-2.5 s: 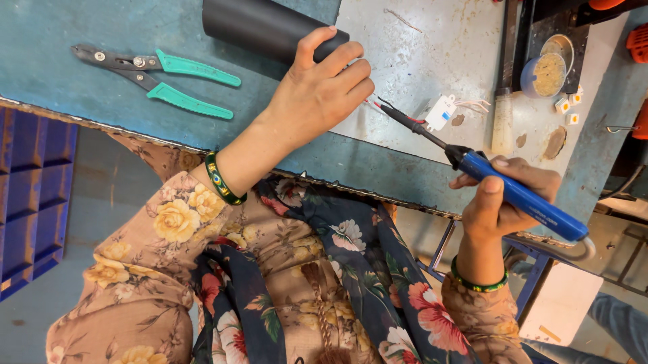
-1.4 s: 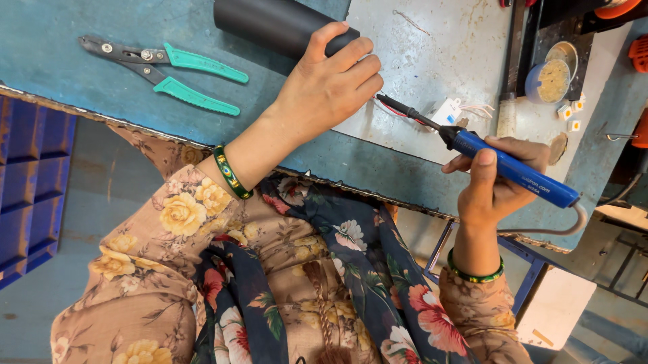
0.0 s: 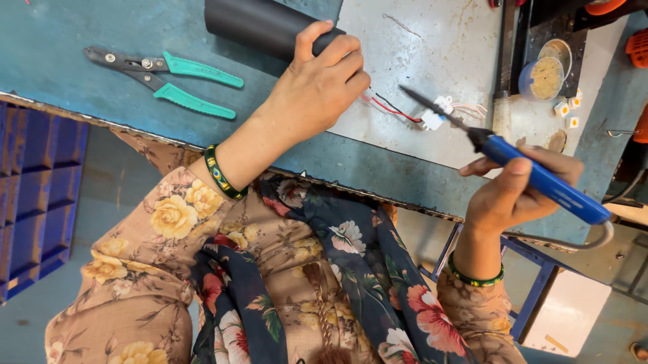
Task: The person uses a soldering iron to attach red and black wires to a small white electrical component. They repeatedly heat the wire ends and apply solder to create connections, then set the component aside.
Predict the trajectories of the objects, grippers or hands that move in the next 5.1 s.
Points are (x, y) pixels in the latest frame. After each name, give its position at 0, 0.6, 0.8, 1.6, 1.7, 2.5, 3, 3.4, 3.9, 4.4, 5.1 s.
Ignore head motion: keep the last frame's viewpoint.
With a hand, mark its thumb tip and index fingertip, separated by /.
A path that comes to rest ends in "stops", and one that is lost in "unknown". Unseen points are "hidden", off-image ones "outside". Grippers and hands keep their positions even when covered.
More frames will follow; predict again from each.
blue soldering iron: (503, 153) outside outside outside stops
black cylindrical housing with wires: (271, 25) (274, 27) (272, 26) (276, 23) (273, 21) (278, 22) (274, 32) (282, 19) (280, 4) outside (288, 12)
left hand: (346, 85)/(350, 87) (352, 87)/(360, 87) (354, 85)/(358, 85) (358, 94)/(360, 89) (363, 96)/(362, 89) (365, 122)/(367, 111) (364, 115)/(369, 113) (359, 115)/(362, 102) (349, 68)/(359, 46) (363, 39)/(368, 39) (350, 92)/(353, 96)
right hand: (527, 166)/(534, 154) outside outside (392, 110)/(399, 101) (393, 111)/(399, 105) (393, 123)/(391, 120) (392, 117)/(399, 115) (391, 118)/(400, 107) (440, 111)/(451, 104) (407, 116)/(405, 105) (405, 118)/(402, 107)

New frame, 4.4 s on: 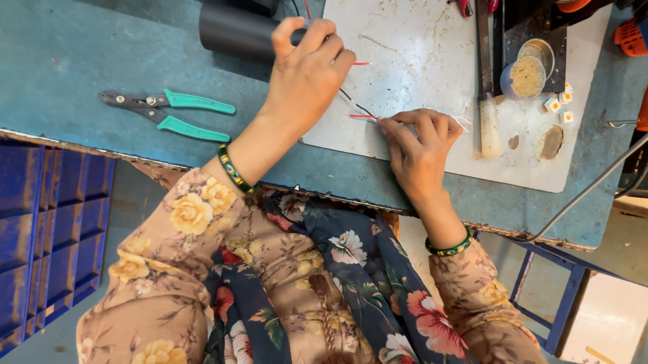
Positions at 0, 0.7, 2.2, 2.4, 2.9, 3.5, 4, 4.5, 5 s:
blue soldering iron: (645, 28) (645, 28) (645, 28) outside (554, 78) (349, 179) (329, 171) (317, 171) (306, 173)
black cylindrical housing with wires: (261, 35) (263, 53) (266, 53) (263, 52) (260, 54) stops
left hand: (338, 66)/(342, 66) (329, 115)/(332, 119) (328, 115)/(339, 114) (324, 116)/(338, 114) (323, 114)/(334, 114) stops
right hand: (388, 131)/(384, 122) (387, 133)/(382, 124) (640, 64)/outside outside outside (463, 165)/(478, 151) (441, 150)/(456, 141) (441, 145)/(456, 134) (440, 144)/(455, 134)

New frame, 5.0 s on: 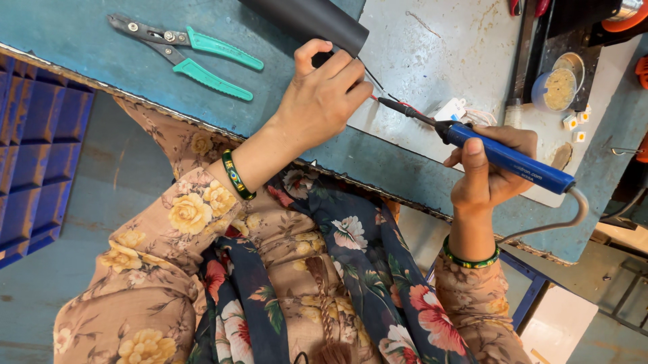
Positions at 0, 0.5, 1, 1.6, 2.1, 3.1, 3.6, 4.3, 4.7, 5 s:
right hand: (476, 143)/(486, 136) (472, 143)/(483, 138) (473, 146)/(484, 139) (479, 145)/(491, 134) (473, 145)/(485, 134) (482, 144)/(494, 134) (475, 144)/(487, 132) (471, 142)/(484, 131) (467, 140)/(481, 134) (462, 140)/(478, 136)

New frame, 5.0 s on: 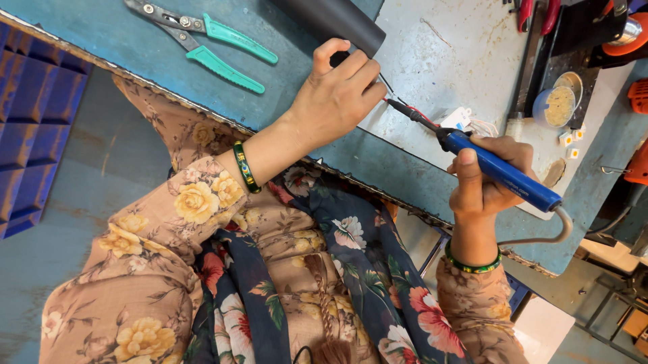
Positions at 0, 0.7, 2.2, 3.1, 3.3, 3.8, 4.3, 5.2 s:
blue soldering iron: (467, 149) (466, 149) (472, 146) (470, 147) (466, 147) (483, 150) (514, 153) (529, 134)
black cylindrical housing with wires: (326, 14) (325, 15) (327, 18) (327, 18) (326, 19) (326, 20) (322, 20) (302, 29)
left hand: (367, 89)/(370, 93) (367, 88)/(368, 93) (367, 89)/(370, 92) (366, 89)/(366, 95) (365, 89)/(366, 94) (363, 90)/(364, 94) (361, 93)/(365, 95) (362, 105)/(367, 104)
right hand: (470, 148)/(484, 146) (469, 150)/(484, 146) (479, 148)/(491, 142) (477, 148)/(490, 141) (471, 148)/(486, 141) (492, 154)/(509, 146) (533, 157)/(541, 150) (543, 144)/(546, 137)

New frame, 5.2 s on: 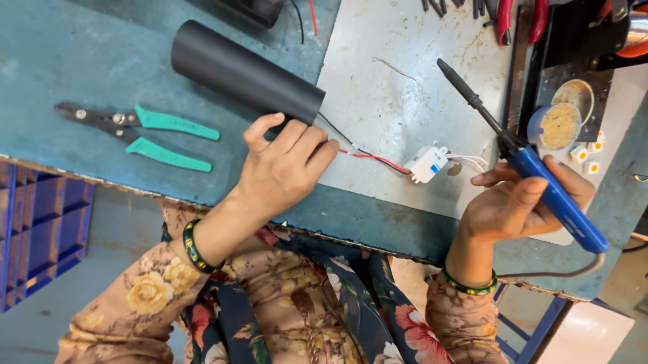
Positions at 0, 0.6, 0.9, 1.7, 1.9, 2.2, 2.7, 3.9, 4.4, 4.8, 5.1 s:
blue soldering iron: (529, 167) (529, 175) (530, 179) (520, 182) (522, 183) (542, 189) (539, 186) (529, 207) (449, 234) (443, 235) (439, 235)
black cylindrical housing with wires: (248, 76) (244, 86) (244, 85) (248, 72) (249, 82) (249, 82) (247, 88) (243, 103) (237, 94) (237, 91) (234, 90)
left hand: (326, 151)/(332, 148) (324, 153)/(333, 144) (322, 152)/(335, 146) (336, 158)/(343, 154) (337, 152)/(349, 147) (323, 162)/(328, 137) (338, 159)/(340, 160) (335, 163)/(343, 159) (333, 164)/(334, 162) (331, 161)/(331, 159) (331, 158)/(330, 157)
right hand: (542, 186)/(554, 165) (543, 191)/(553, 179) (543, 191)/(557, 180) (536, 200)/(548, 181) (539, 202)/(550, 183) (571, 206)/(557, 185) (573, 198)/(555, 185) (567, 219)/(560, 205) (455, 245)/(471, 227) (451, 244)/(469, 225) (445, 247)/(463, 228)

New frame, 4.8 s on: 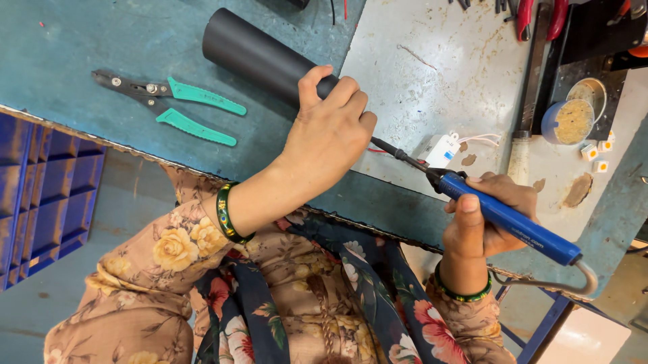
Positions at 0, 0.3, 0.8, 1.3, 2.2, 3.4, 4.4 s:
blue soldering iron: (462, 192) (458, 193) (461, 187) (445, 211) (484, 210) (474, 200) (484, 200)
left hand: (355, 129)/(355, 128) (355, 127)/(354, 126) (354, 126)/(353, 125) (354, 125)/(352, 127) (356, 120)/(360, 118) (358, 120)/(361, 122) (367, 119)/(364, 123)
right hand: (470, 197)/(486, 185) (464, 200)/(480, 188) (468, 196)/(482, 186) (451, 227)/(469, 208) (498, 226)/(515, 205) (489, 213)/(501, 196) (501, 218)/(513, 197)

